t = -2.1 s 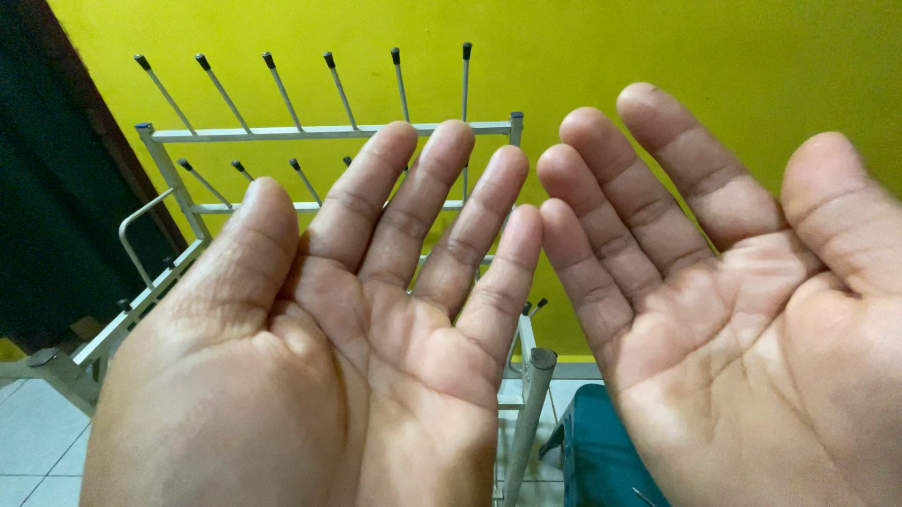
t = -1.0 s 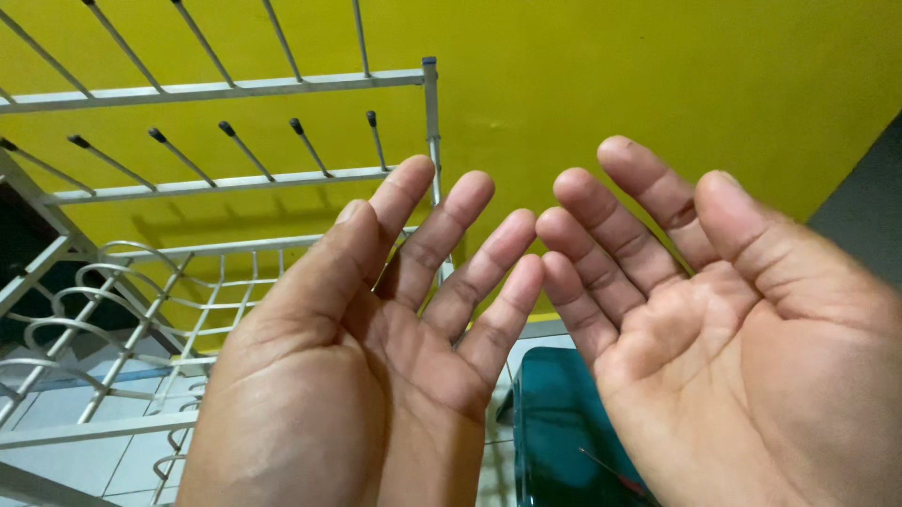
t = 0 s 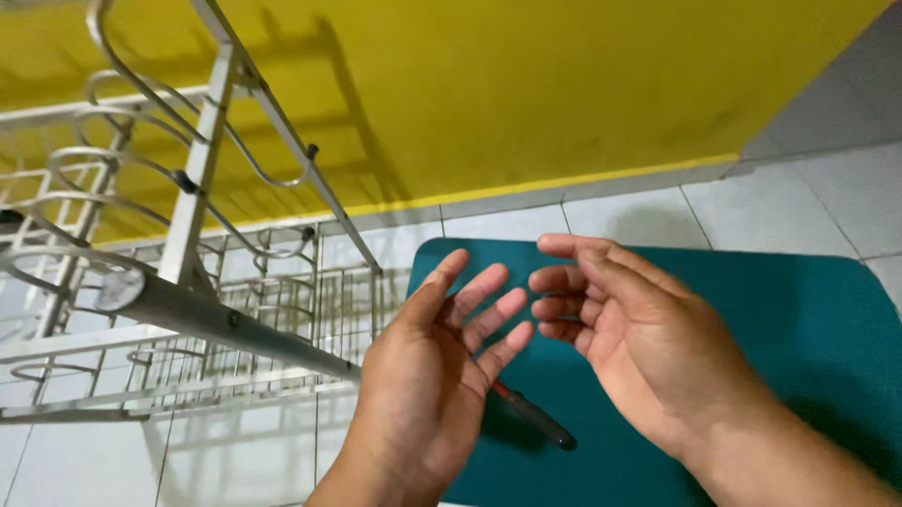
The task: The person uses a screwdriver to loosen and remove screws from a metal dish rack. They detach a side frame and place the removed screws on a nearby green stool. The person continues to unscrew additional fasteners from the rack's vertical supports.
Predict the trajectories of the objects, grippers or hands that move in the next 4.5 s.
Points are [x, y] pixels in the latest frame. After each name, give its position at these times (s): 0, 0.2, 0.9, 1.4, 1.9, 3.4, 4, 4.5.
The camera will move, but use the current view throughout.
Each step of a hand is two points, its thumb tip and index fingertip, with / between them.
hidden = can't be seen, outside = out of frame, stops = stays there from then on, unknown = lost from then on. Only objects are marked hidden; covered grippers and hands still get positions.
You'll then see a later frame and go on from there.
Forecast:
screwdriver with clear handle and red collar: [510, 397] [510, 397] [500, 370] [497, 363] [373, 340] hidden outside outside
left hand: [432, 276]/[463, 261] [481, 315]/[497, 311] [503, 390]/[510, 390] [475, 388]/[482, 386] [372, 338]/[385, 316] unknown
right hand: [597, 250]/[550, 251] [576, 313]/[553, 311] [540, 429]/[535, 400] [529, 420]/[532, 390] [417, 423]/[429, 372] unknown

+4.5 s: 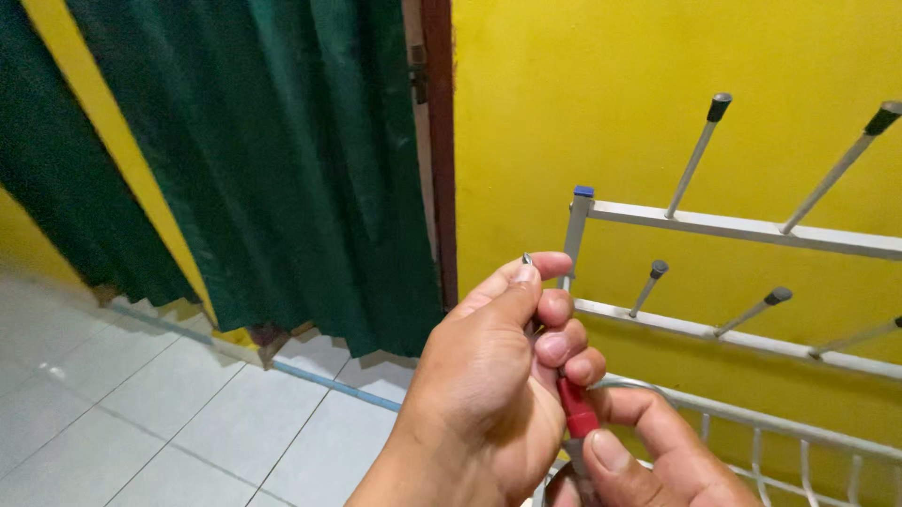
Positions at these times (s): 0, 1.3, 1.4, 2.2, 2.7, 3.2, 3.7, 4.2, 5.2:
screwdriver with clear handle and red collar: [581, 422] [601, 373] [596, 379] [743, 499] outside outside outside outside outside
left hand: [526, 270]/[557, 268] [558, 254]/[582, 259] [568, 246]/[593, 258] [798, 281]/[802, 296] [791, 362]/[849, 344] [799, 466]/outside [820, 493]/outside [833, 485]/outside [818, 502]/outside
right hand: [591, 433]/[573, 402] [619, 379]/[590, 353] [607, 376]/[593, 356] [751, 494]/[750, 458] outside outside outside outside outside

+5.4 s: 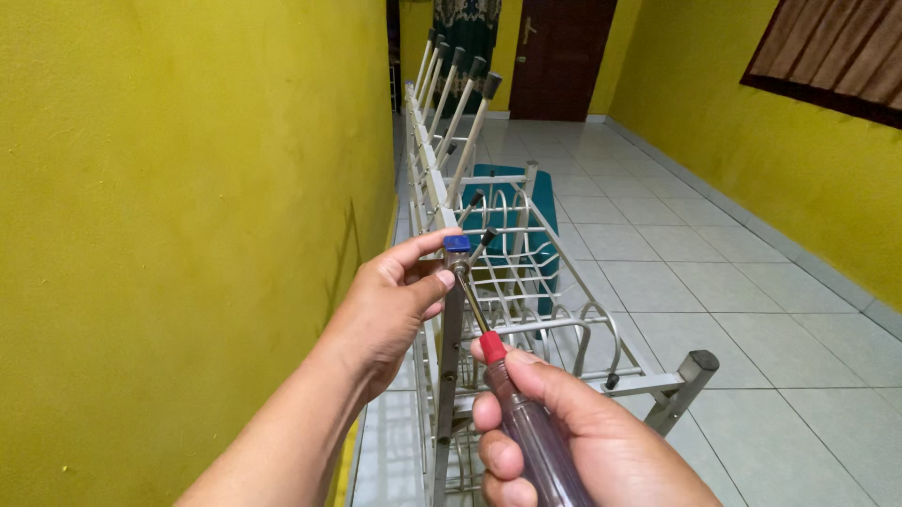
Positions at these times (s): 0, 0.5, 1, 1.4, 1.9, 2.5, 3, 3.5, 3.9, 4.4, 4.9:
screwdriver with clear handle and red collar: [503, 377] [493, 381] [499, 372] [492, 380] [482, 377] [489, 369] [486, 394] stops
left hand: [454, 275]/[463, 233] [450, 276]/[461, 240] [451, 270]/[460, 240] [454, 270]/[463, 239] [468, 265]/[458, 313] [489, 274]/[491, 320] [458, 267]/[459, 279] [459, 260]/[465, 272] [457, 267]/[467, 272] stops
right hand: [513, 354]/[486, 366] [480, 379]/[487, 366] [526, 373]/[485, 380] [490, 388]/[486, 384] [507, 385]/[487, 375] [523, 386]/[455, 386] [498, 379]/[467, 413] [516, 409]/[500, 407] [508, 384]/[502, 380] [480, 412]/[499, 385] [494, 396]/[489, 386]

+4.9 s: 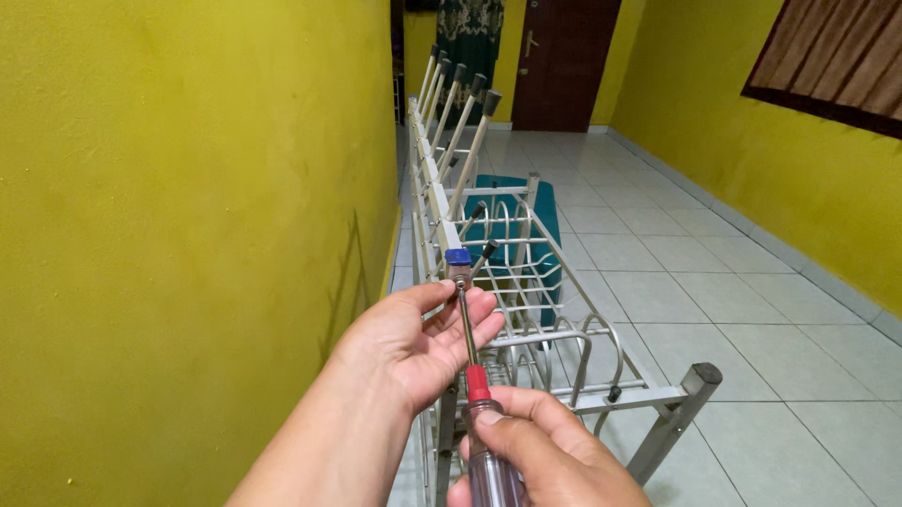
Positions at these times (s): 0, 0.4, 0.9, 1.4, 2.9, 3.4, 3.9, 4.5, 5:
right hand: [488, 417]/[483, 405] [493, 411]/[488, 400] [478, 422]/[498, 400] [507, 421]/[466, 427] [491, 425]/[507, 421] [474, 426]/[497, 414] [464, 443]/[493, 415] [470, 447]/[500, 408] [485, 433]/[481, 415]

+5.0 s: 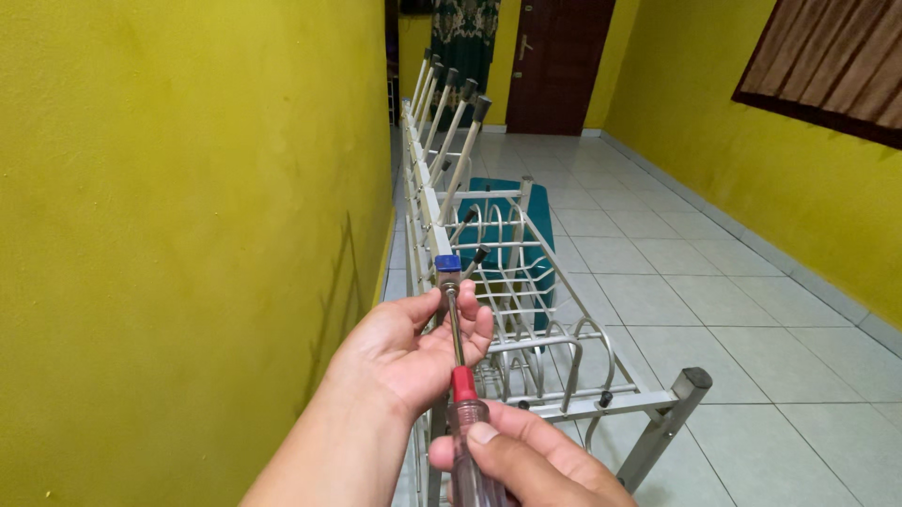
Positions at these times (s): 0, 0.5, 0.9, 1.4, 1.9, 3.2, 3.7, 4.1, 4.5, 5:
right hand: [482, 433]/[477, 415] [483, 418]/[493, 404] [461, 446]/[494, 395] [479, 413]/[489, 395] [497, 409]/[472, 390] [472, 429]/[492, 384] [481, 428]/[496, 404] [490, 419]/[492, 410] [492, 429]/[489, 398] [472, 418]/[485, 406]

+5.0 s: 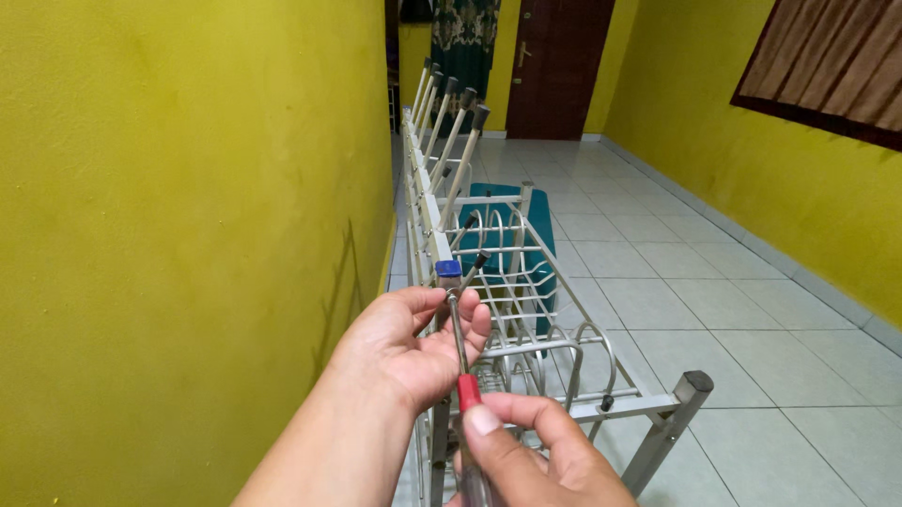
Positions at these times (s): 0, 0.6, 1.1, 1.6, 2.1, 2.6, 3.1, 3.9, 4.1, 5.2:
screwdriver with clear handle and red collar: [472, 420] [470, 427] [479, 425] [475, 424] [480, 431] [466, 446] [462, 488] [468, 496] [468, 479] [484, 454]
small metal screw: [451, 297] [448, 297] [450, 298] [441, 296] [439, 294] [423, 313] [406, 362] [389, 420] [392, 407] [414, 376]
left hand: [441, 292]/[446, 298] [437, 290]/[446, 294] [436, 297]/[443, 301] [427, 297]/[436, 298] [420, 292]/[430, 296] [419, 299]/[433, 299] [400, 341]/[411, 332] [390, 382]/[403, 378] [397, 366]/[407, 368] [424, 358]/[433, 333]
right hand: [476, 422]/[488, 410] [485, 437]/[488, 397] [476, 447]/[489, 424] [476, 444]/[485, 421] [484, 448]/[483, 428] [472, 457]/[463, 440] [469, 503]/[467, 471] [468, 486]/[459, 499] [474, 478]/[468, 486] [485, 454]/[477, 450]

